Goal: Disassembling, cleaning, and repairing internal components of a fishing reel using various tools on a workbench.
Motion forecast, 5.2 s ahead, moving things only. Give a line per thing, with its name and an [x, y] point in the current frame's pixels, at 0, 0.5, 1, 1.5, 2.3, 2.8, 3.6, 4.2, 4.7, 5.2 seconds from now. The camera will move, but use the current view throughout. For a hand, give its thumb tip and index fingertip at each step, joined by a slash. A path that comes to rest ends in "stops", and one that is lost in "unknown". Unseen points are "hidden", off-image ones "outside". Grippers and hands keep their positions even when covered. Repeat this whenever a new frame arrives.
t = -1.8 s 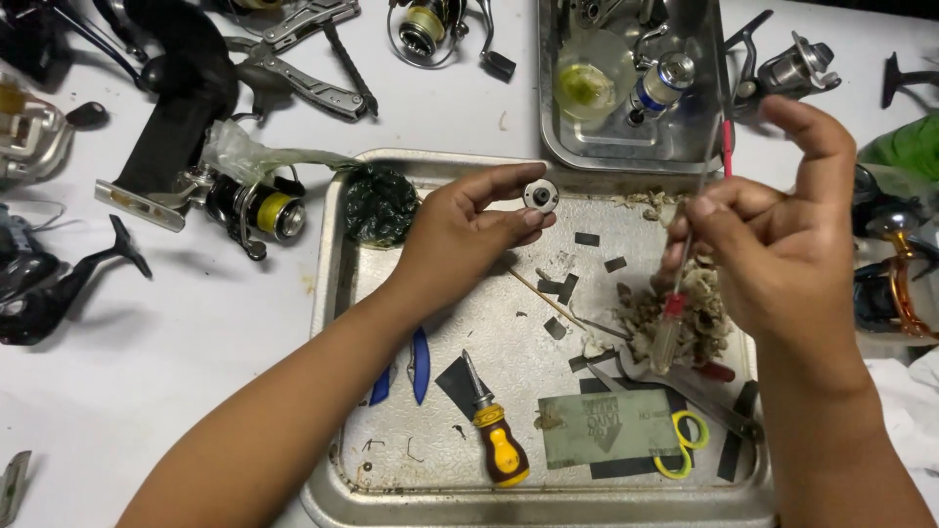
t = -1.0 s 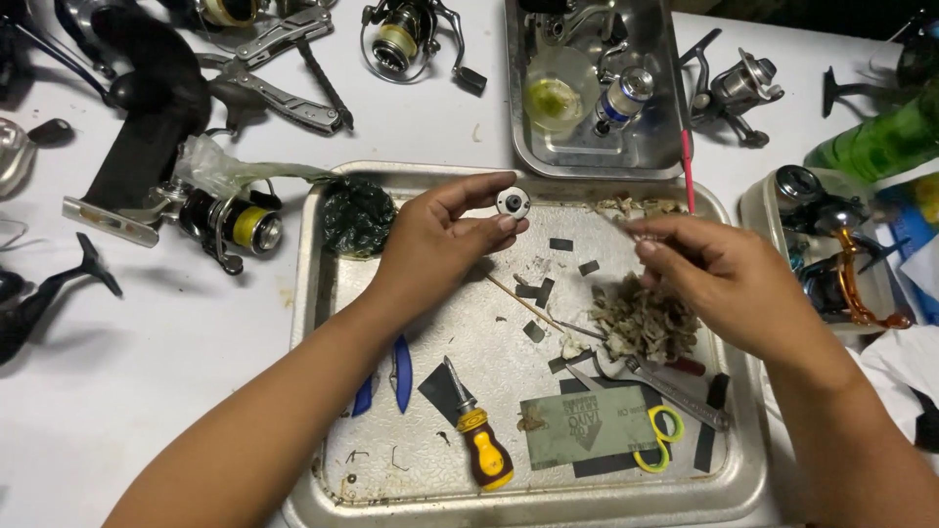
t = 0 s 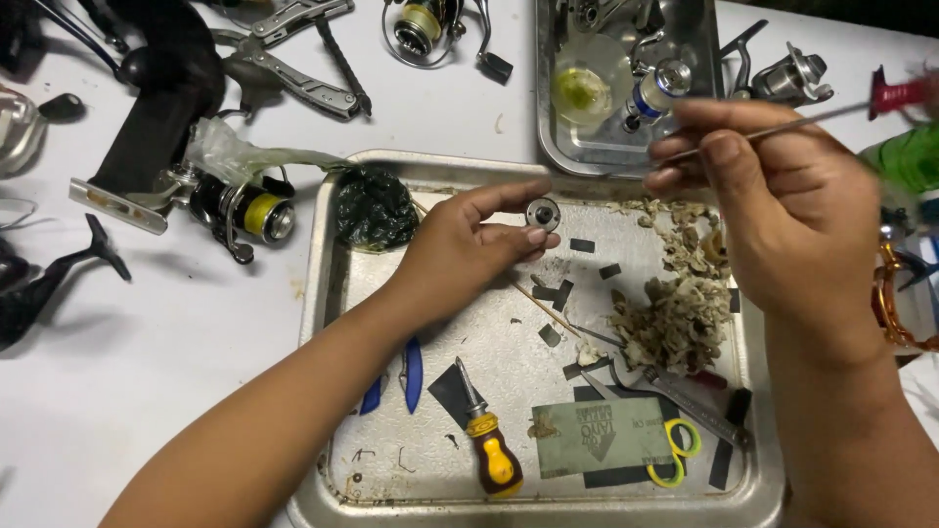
long screwdriver with clear and red handle: [836, 113] [766, 130] [716, 149] [710, 153] [717, 168] [716, 174] [702, 169] [737, 159] [700, 183] [693, 192]
small round metal reel part: [543, 214] [546, 220] [545, 218] [546, 218] [552, 228] [553, 231] [549, 231] [542, 220] [516, 191] [516, 189]
left hand: [541, 243]/[546, 185] [546, 244]/[553, 198] [547, 243]/[553, 196] [547, 242]/[552, 197] [551, 251]/[560, 205] [551, 254]/[561, 206] [551, 255]/[559, 209] [543, 242]/[550, 201] [514, 203]/[520, 175] [509, 201]/[517, 169]
right hand: [709, 137]/[679, 119] [671, 163]/[687, 130] [639, 182]/[650, 157] [640, 186]/[644, 157] [615, 203]/[623, 191] [614, 208]/[632, 200] [630, 204]/[631, 170] [654, 187]/[653, 173] [620, 202]/[624, 189] [619, 204]/[623, 190]

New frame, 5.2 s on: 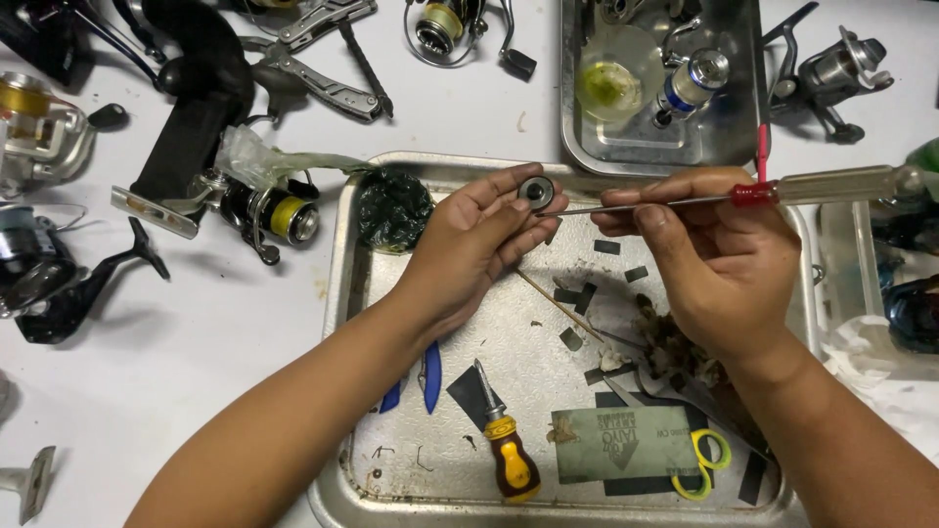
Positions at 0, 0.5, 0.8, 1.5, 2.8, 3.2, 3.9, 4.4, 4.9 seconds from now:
long screwdriver with clear and red handle: [726, 199] [686, 198] [682, 183] [676, 173] [757, 148] [744, 157] [741, 177] [725, 192] [724, 192]
small round metal reel part: [537, 192] [549, 215] [564, 244] [567, 252] [537, 233] [533, 236] [551, 231] stops
left hand: [529, 205]/[539, 171] [510, 188]/[547, 194] [526, 195]/[572, 221] [532, 199]/[577, 228] [564, 237]/[568, 233] [562, 241]/[566, 238] [560, 252]/[560, 198] [562, 257]/[567, 202] [563, 255]/[570, 201]
right hand: [644, 211]/[649, 197] [616, 214]/[614, 199] [620, 208]/[616, 180] [616, 210]/[608, 175] [697, 168]/[697, 132] [665, 191]/[667, 151] [662, 203]/[664, 162] [645, 213]/[645, 174] [643, 213]/[643, 174]

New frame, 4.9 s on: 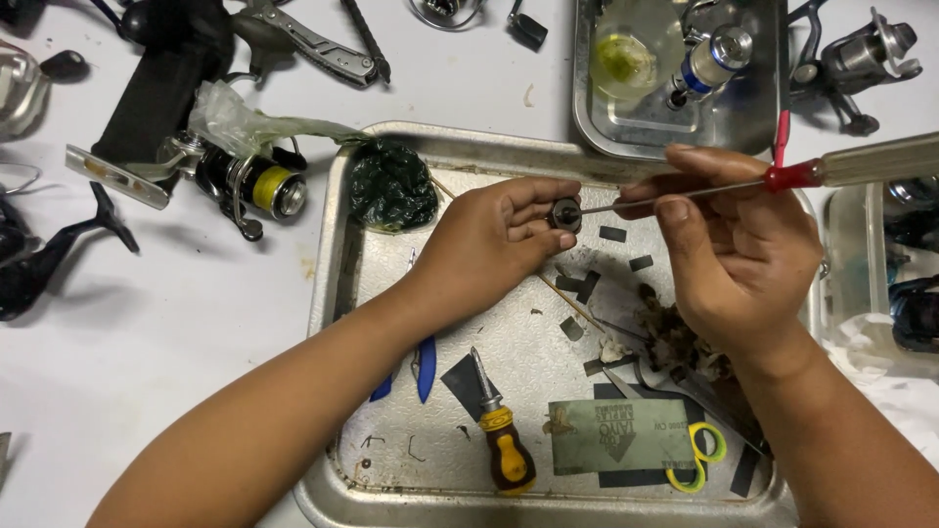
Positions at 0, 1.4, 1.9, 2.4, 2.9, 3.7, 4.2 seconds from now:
long screwdriver with clear and red handle: [760, 182] [744, 181] [755, 180] [762, 189] [741, 167] [755, 179] [770, 182]
small round metal reel part: [565, 216] [573, 242] [576, 238] [578, 242] [580, 246] [579, 237] [577, 227]
left hand: [573, 242]/[581, 184] [578, 268]/[587, 215] [585, 272]/[581, 219] [587, 271]/[584, 224] [589, 276]/[586, 228] [586, 267]/[588, 217] [572, 246]/[595, 175]
right hand: [667, 201]/[671, 158] [642, 207]/[643, 205] [642, 215]/[651, 206] [668, 215]/[653, 188] [679, 205]/[653, 179] [660, 207]/[738, 158] [674, 182]/[932, 140]

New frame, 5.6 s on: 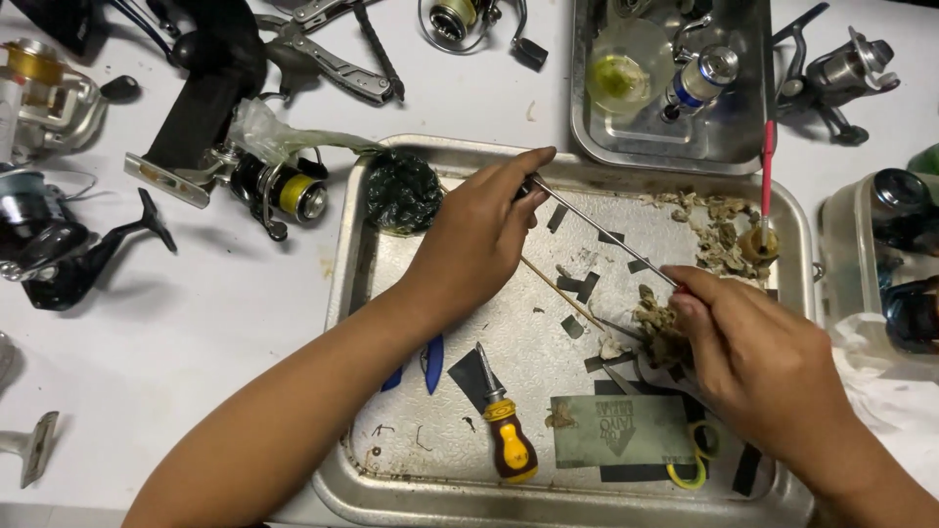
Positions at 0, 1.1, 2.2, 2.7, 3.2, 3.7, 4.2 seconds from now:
long screwdriver with clear and red handle: [659, 273] [650, 295] [680, 307] [642, 304] [638, 305] [624, 320] [613, 327]
small round metal reel part: [525, 186] hidden hidden [506, 230] [508, 232] hidden hidden
left hand: [537, 203]/[550, 151] [539, 199]/[568, 207] [533, 174]/[538, 184] [518, 202]/[560, 171] [519, 204]/[565, 179] [524, 178]/[564, 196] [520, 191]/[531, 248]
right hand: [677, 308]/[672, 276] [645, 321]/[626, 282] [655, 330]/[649, 301] [638, 328]/[629, 306] [634, 331]/[627, 309] [639, 344]/[610, 316] [616, 362]/[587, 325]

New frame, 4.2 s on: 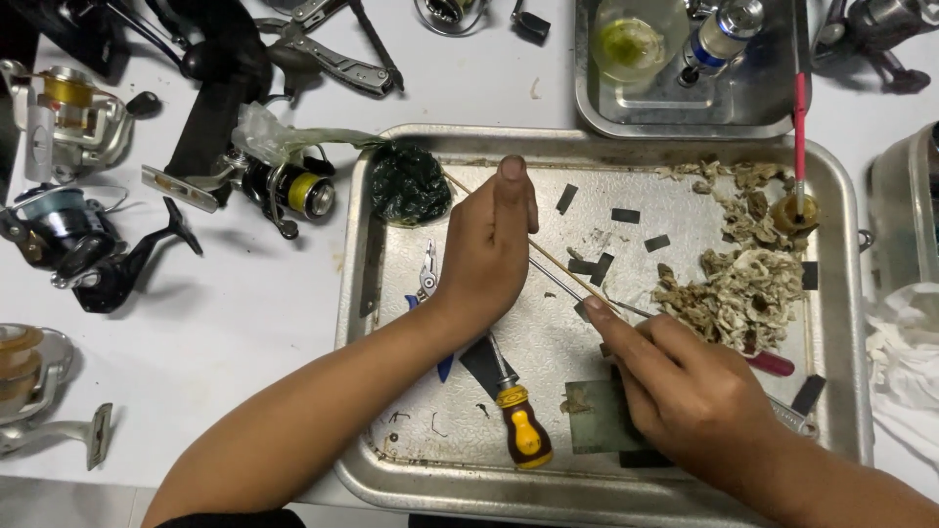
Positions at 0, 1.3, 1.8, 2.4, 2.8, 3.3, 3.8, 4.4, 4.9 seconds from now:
long screwdriver with clear and red handle: [594, 308] [595, 324] [633, 296] [574, 379] stops
small round metal reel part: hidden hidden [460, 170] [516, 194] [557, 211] [580, 205] [607, 214] [608, 236] [603, 234]
left hand: [512, 171]/[533, 229] [499, 213]/[519, 257] [451, 130]/[463, 153] [545, 166]/[573, 135] [580, 213]/[598, 126] [564, 224]/[592, 123] [595, 232]/[598, 213] [598, 254]/[588, 239] [590, 244]/[578, 242]
right hand: [627, 343]/[593, 306] [631, 340]/[582, 320] [662, 325]/[623, 283] [622, 307]/[615, 268] [573, 240]/[567, 199] [583, 230]/[589, 200] [619, 214]/[623, 203] [627, 242]/[624, 250] [629, 237]/[621, 266]

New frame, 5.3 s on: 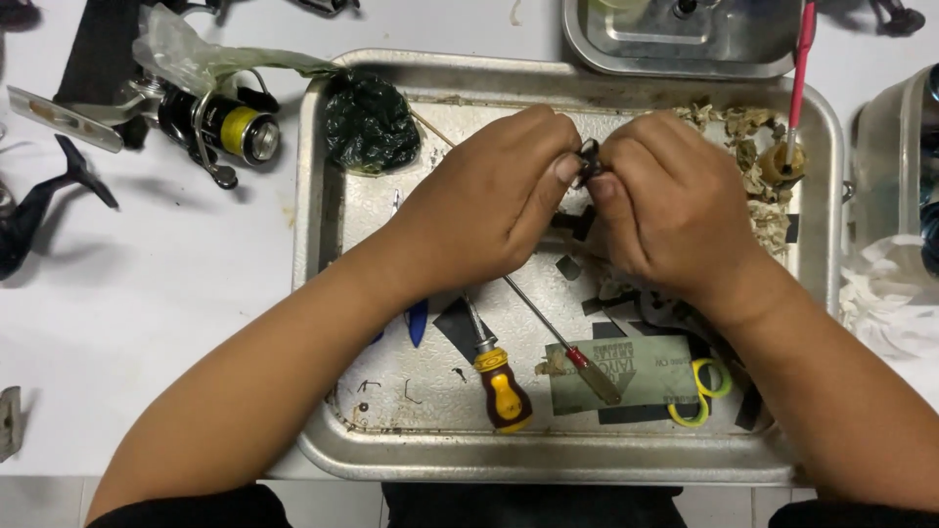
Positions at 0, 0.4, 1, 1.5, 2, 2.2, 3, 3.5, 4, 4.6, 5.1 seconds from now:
small round metal reel part: [588, 161] [584, 158] [578, 153] [590, 169] [585, 167] [801, 55] [638, 138] [633, 146] [627, 153] outside [734, 43]
left hand: [574, 165]/[562, 176] [567, 160]/[560, 172] [563, 151]/[554, 174] [576, 176]/[566, 189] [572, 161]/[581, 169] [540, 93]/[560, 55] [436, 17]/outside [481, 108]/outside [555, 114]/[589, 81] [510, 81]/[538, 66] [505, 85]/[532, 70]
right hand: [599, 173]/[610, 177] [594, 175]/[606, 158] [590, 165]/[605, 145] [609, 169]/[626, 212] [576, 185]/[574, 139] [792, 72]/[814, 5] [632, 155]/[633, 117] [662, 147]/[656, 99] [645, 183]/[629, 149] [798, 7]/outside [757, 20]/[761, 3]

